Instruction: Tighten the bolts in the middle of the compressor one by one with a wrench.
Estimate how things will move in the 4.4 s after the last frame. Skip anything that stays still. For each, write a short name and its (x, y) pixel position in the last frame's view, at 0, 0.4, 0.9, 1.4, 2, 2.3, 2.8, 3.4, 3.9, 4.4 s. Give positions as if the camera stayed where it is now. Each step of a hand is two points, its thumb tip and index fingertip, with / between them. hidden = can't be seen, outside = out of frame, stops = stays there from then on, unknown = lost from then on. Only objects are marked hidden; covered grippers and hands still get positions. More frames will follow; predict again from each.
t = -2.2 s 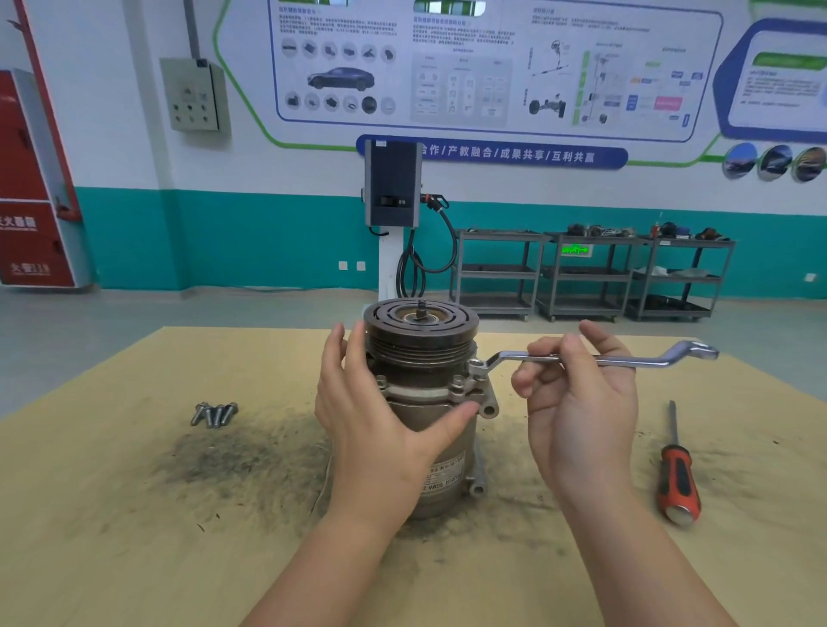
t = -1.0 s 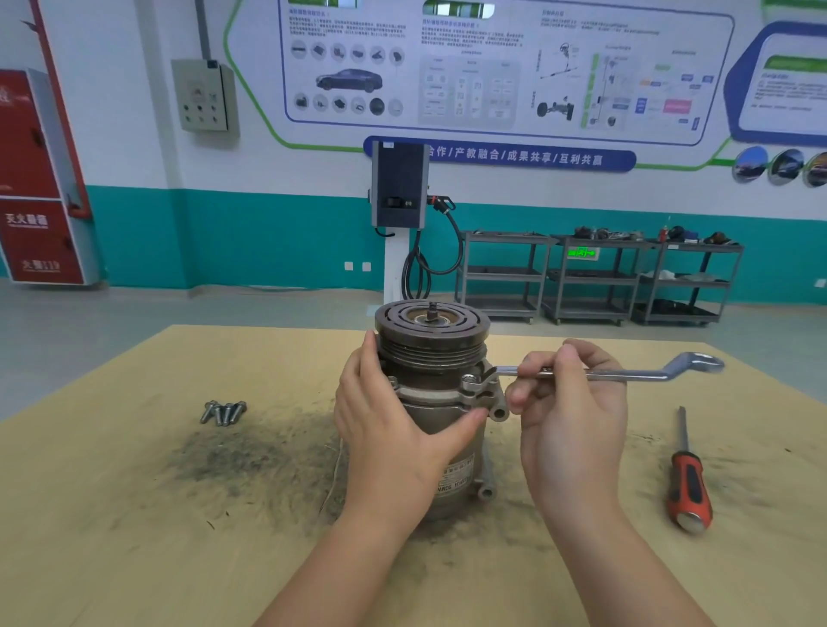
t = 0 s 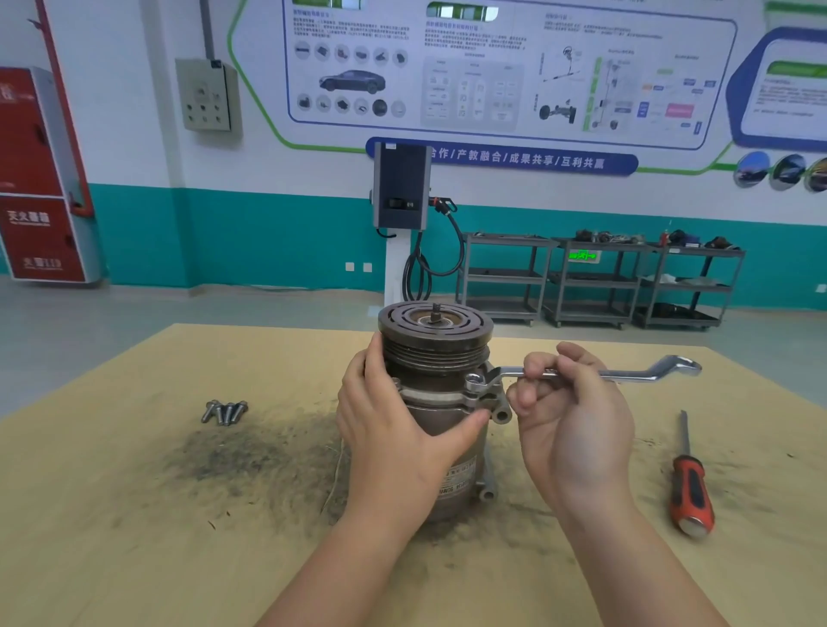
silver offset ring wrench: (584, 375) (449, 453) (596, 380) (429, 462) (590, 373) (567, 363) (408, 446) (621, 378) (584, 376) (427, 461)
left hand: (487, 414)/(382, 328) (436, 386)/(374, 339) (484, 413)/(379, 333) (436, 392)/(376, 336) (488, 413)/(378, 331) (483, 412)/(367, 345) (412, 383)/(370, 352) (479, 411)/(367, 340) (476, 410)/(366, 343) (410, 402)/(363, 349)
right hand: (554, 366)/(563, 349) (435, 404)/(438, 399) (560, 360)/(572, 349) (424, 411)/(437, 406) (560, 356)/(565, 350) (544, 357)/(550, 346) (419, 391)/(411, 383) (580, 349)/(579, 337) (564, 365)/(568, 356) (416, 413)/(432, 406)

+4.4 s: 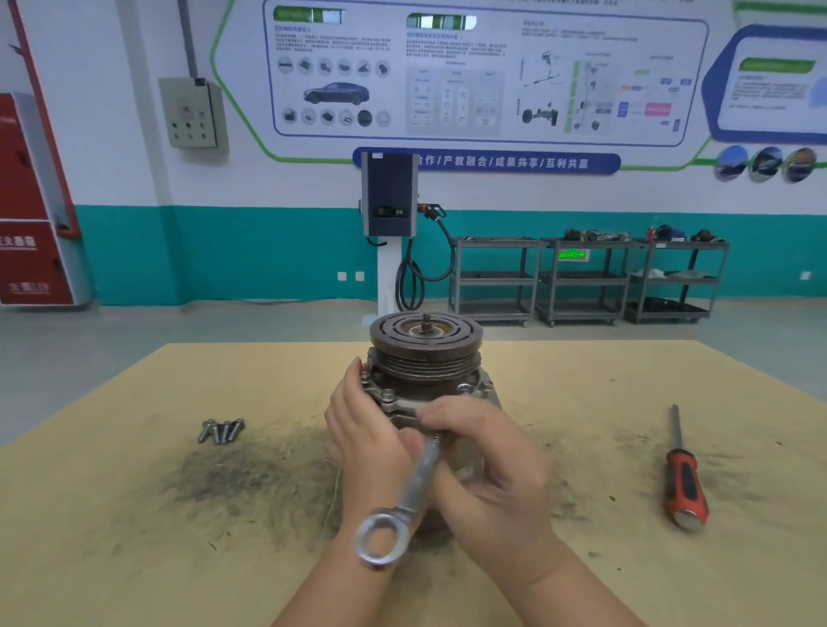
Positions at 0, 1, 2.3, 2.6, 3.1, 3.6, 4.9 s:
silver offset ring wrench: (423, 472) (572, 370) (586, 370) (563, 375) (412, 466) (594, 382) (604, 391)
left hand: (405, 413)/(356, 362) (478, 414)/(357, 357) (479, 414)/(357, 360) (476, 426)/(359, 360) (402, 407)/(359, 359) (469, 422)/(364, 365) (470, 424)/(359, 361)
right hand: (410, 424)/(426, 417) (543, 364)/(545, 351) (558, 359)/(550, 345) (540, 366)/(535, 353) (407, 424)/(420, 414) (554, 368)/(556, 355) (583, 359)/(564, 364)

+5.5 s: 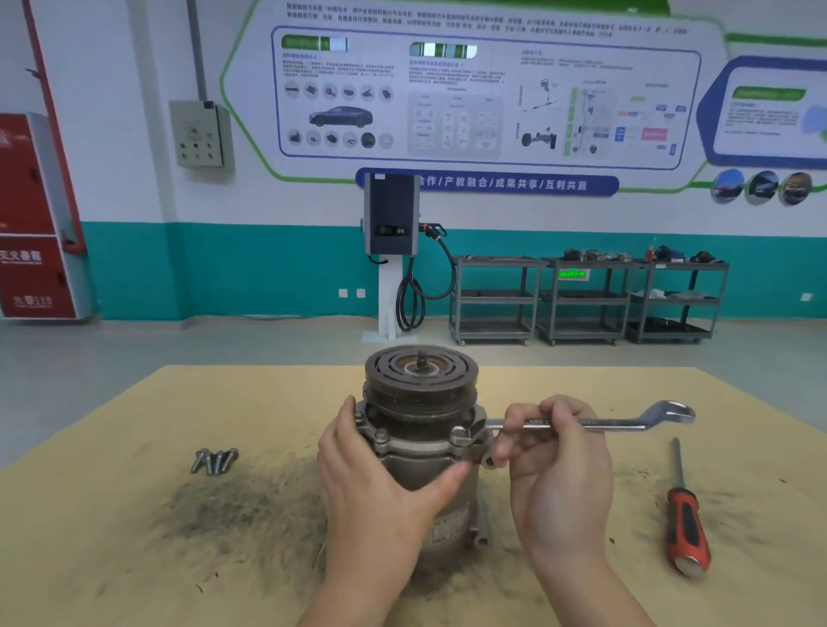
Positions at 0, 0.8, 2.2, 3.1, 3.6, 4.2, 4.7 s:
silver offset ring wrench: (572, 424) (595, 429) (518, 473) (521, 530) (496, 493) (563, 427) (381, 502)
left hand: (474, 467)/(354, 387) (471, 467)/(354, 388) (459, 454)/(352, 394) (465, 465)/(353, 390) (449, 452)/(354, 394) (466, 467)/(356, 391) (380, 435)/(352, 406)
right hand: (556, 403)/(546, 411) (555, 406)/(525, 395) (479, 427)/(458, 420) (489, 460)/(462, 463) (456, 442)/(438, 439) (546, 415)/(545, 409) (392, 481)/(384, 465)

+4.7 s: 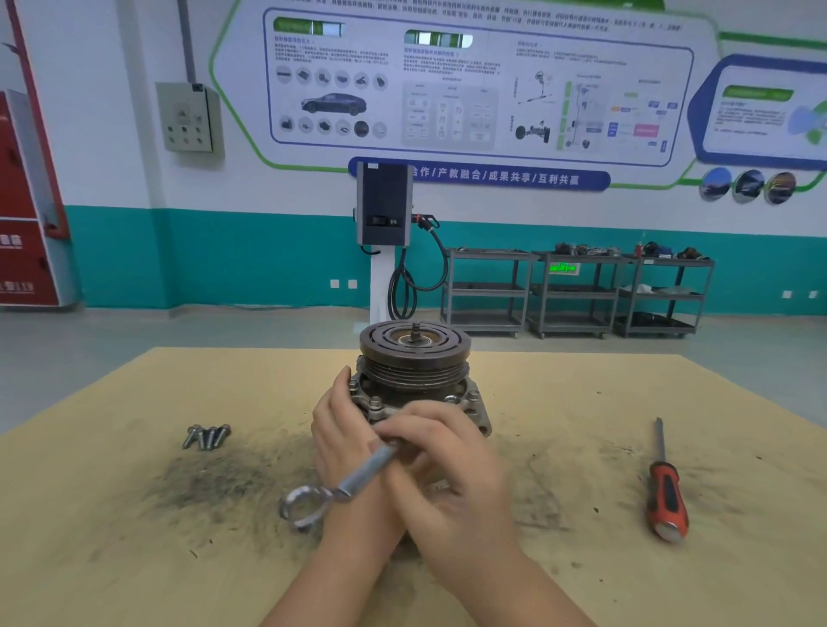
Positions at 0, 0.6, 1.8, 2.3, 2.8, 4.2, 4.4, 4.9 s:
silver offset ring wrench: (376, 462) (574, 400) (469, 452) (562, 387) (575, 434) (548, 387) (550, 384) (559, 380)
left hand: (374, 406)/(346, 380) (460, 435)/(353, 362) (428, 413)/(347, 369) (457, 434)/(350, 362) (458, 437)/(350, 363) (462, 434)/(345, 362) (463, 431)/(327, 371) (465, 430)/(337, 368)
right hand: (387, 442)/(379, 428) (550, 382)/(537, 383) (442, 405)/(431, 378) (526, 385)/(534, 355) (532, 399)/(536, 391) (527, 378)/(538, 354) (529, 377)/(539, 354) (532, 375)/(547, 355)

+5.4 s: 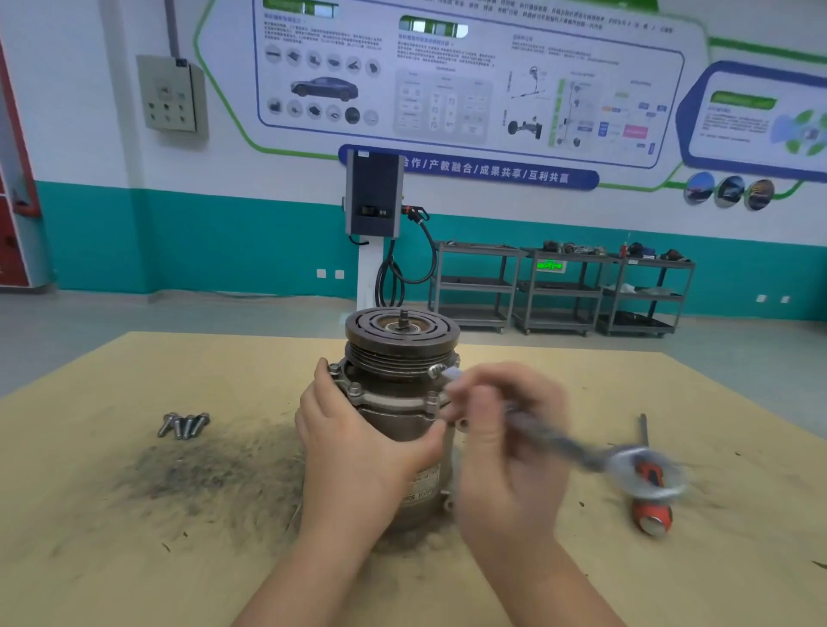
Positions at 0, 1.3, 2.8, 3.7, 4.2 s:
silver offset ring wrench: (536, 429) (367, 451) (501, 430) (523, 369) (438, 454)
left hand: (439, 416)/(325, 353) (383, 402)/(332, 350) (404, 410)/(326, 344) (412, 427)/(319, 339) (401, 426)/(322, 345)
right hand: (476, 382)/(475, 370) (365, 422)/(376, 408) (457, 389)/(431, 387) (501, 354)/(498, 347) (406, 402)/(391, 391)

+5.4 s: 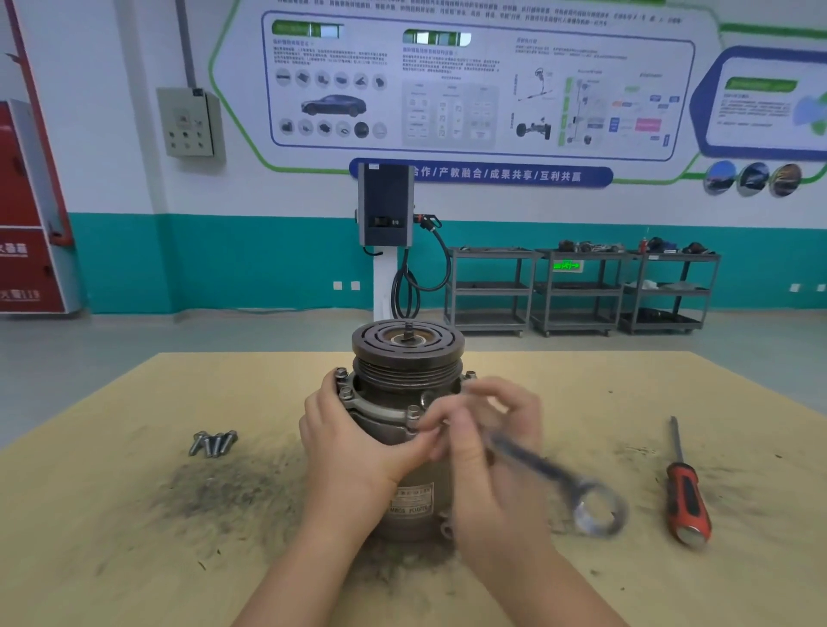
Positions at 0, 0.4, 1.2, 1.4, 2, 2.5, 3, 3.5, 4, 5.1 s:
silver offset ring wrench: (512, 451) (593, 389) (591, 399) (527, 449) (624, 378) (588, 378) (553, 361) (466, 437) (603, 354) (589, 361)
gray metal compressor with pulley: (407, 434) (421, 442) (423, 442) (434, 448) (440, 445) (430, 440) (419, 425) stops
left hand: (440, 428)/(336, 364) (493, 441)/(340, 390) (447, 442)/(407, 350) (476, 434)/(398, 345) (472, 432)/(377, 341) (486, 423)/(364, 345) (460, 412)/(370, 337) (456, 426)/(362, 336) (451, 417)/(351, 342) (447, 418)/(347, 348)
right hand: (453, 406)/(453, 387) (565, 367)/(573, 351) (565, 369)/(579, 370) (491, 404)/(482, 402) (592, 353)/(614, 335) (569, 359)/(573, 354) (533, 347)/(540, 348) (460, 402)/(447, 399) (573, 336)/(582, 326) (546, 343)/(548, 335)

